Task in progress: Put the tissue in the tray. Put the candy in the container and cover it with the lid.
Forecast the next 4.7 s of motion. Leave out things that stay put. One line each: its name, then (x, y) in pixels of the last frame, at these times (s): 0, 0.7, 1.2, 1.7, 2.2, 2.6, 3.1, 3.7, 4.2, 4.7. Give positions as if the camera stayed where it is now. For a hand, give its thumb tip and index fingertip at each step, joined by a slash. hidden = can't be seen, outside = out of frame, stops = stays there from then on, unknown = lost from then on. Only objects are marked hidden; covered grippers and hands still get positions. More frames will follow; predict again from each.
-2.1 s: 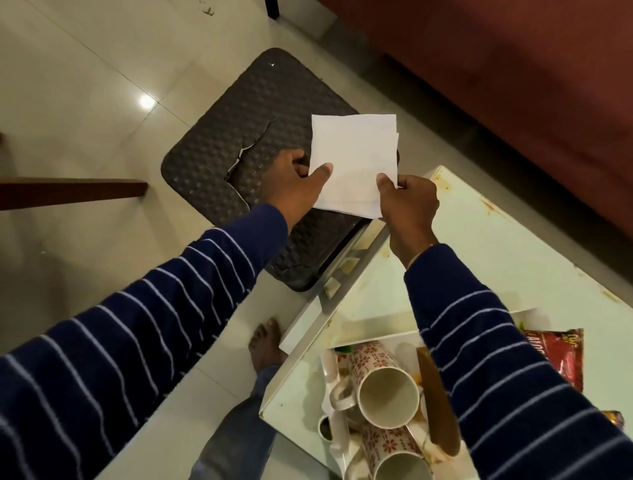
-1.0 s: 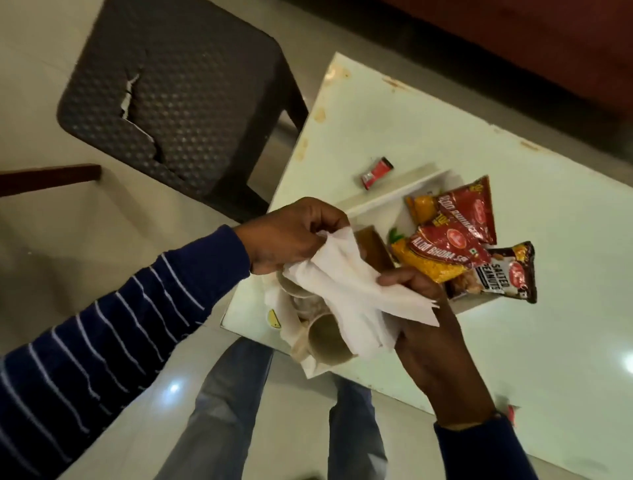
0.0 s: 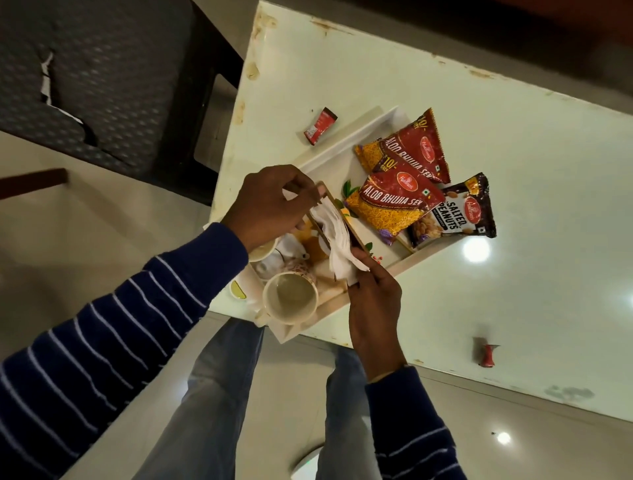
white paper tissues: (337, 240) (340, 238) (340, 238) (340, 238) (376, 245) (497, 256) (574, 259) (576, 258) (585, 261) (597, 267)
white serving tray with mugs and snacks: (344, 226) (344, 226) (344, 226) (334, 228) (373, 237) (481, 244) (553, 252) (554, 252) (562, 254) (572, 256)
left hand: (320, 186)/(311, 192) (176, 226)/(185, 224) (238, 277)/(240, 289) (244, 272)/(248, 290) (258, 263)/(262, 286) (358, 226)/(343, 256) (449, 202)/(432, 227) (460, 208)/(443, 233) (468, 208)/(459, 232) (473, 211)/(461, 233)
right hand: (353, 268)/(351, 248) (492, 254)/(481, 240) (480, 166)/(470, 159) (435, 165)/(423, 176) (497, 191)/(484, 200) outside/(621, 242) outside outside outside outside

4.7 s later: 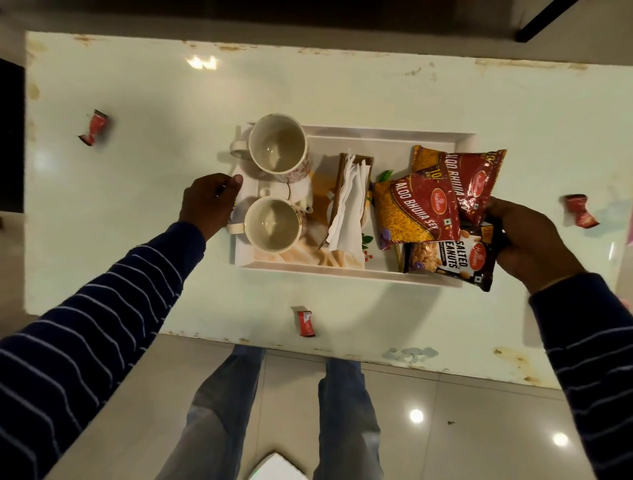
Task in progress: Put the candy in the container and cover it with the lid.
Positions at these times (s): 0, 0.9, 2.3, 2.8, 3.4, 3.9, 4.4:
clear plastic container: hidden outside (594, 382) (506, 391) (356, 355) (261, 325) (199, 315)
pink container lid: hidden (619, 343) (573, 363) (584, 353) (515, 321) (497, 315) (497, 315)
left hand: (237, 178)/(234, 202) (559, 355)/(578, 291) (555, 398)/(579, 325) (484, 425)/(498, 329) (361, 383)/(348, 305) (274, 354)/(249, 282) (218, 345)/(192, 279)
right hand: (474, 208)/(467, 203) outside (563, 414)/(624, 362) (619, 419)/(591, 354) (537, 334)/(521, 334) (388, 346)/(403, 324) (297, 323)/(301, 305)

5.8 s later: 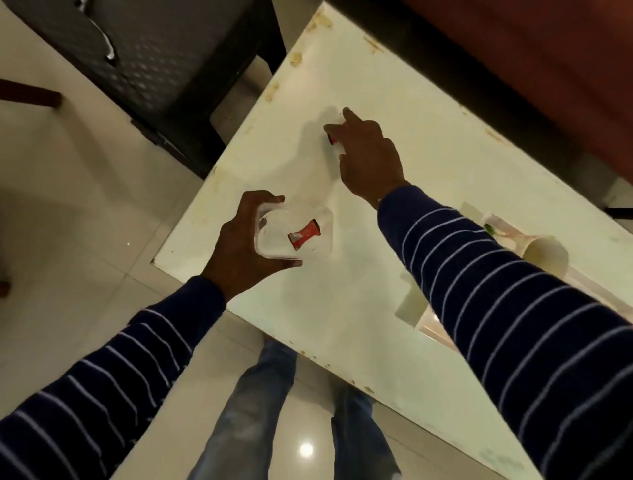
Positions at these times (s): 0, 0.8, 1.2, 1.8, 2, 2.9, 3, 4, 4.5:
clear plastic container: (294, 232) (355, 300) (453, 442) outside outside outside outside outside outside
pink container lid: (583, 462) (583, 462) (583, 462) (583, 462) (583, 462) (583, 462) (583, 462) (591, 469) outside
red wrapped candy: (305, 234) (343, 302) (454, 438) outside outside outside outside outside hidden
red wrapped candy: (334, 138) (355, 312) (438, 441) outside outside outside outside outside outside
red wrapped candy: outside outside outside outside outside outside outside (564, 464) outside
left hand: (304, 264)/(282, 205) (370, 330)/(354, 263) (453, 479)/(461, 396) outside outside outside outside outside/(581, 447) outside/(624, 463)
right hand: (347, 154)/(333, 130) (349, 313)/(356, 286) (521, 446)/(530, 425) outside outside outside outside (576, 468)/(601, 458) outside

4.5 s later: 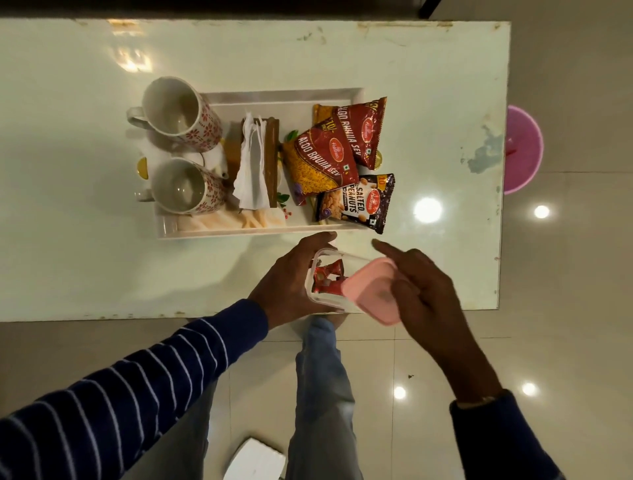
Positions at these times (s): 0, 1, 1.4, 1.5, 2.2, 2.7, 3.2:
clear plastic container: (341, 279) (359, 272) (359, 287) (363, 288) (403, 306) (444, 258) (438, 195)
pink container lid: (379, 290) (365, 252) (360, 265) (367, 266) (405, 286) (444, 253) (438, 190)
red wrapped candy: (330, 285) (337, 287) (340, 288) (343, 288) hidden hidden hidden
red wrapped candy: (330, 269) (340, 274) (345, 276) (347, 273) hidden hidden hidden
left hand: (347, 305)/(339, 234) (362, 283)/(354, 232) (328, 236)/(352, 242) (325, 229)/(353, 243) (399, 250)/(416, 257) (456, 228)/(434, 205) (424, 250)/(413, 221)
right hand: (394, 275)/(376, 242) (367, 296)/(392, 249) (357, 311)/(386, 267) (356, 310)/(387, 268) (414, 320)/(439, 296) (424, 283)/(456, 239) (410, 204)/(450, 185)

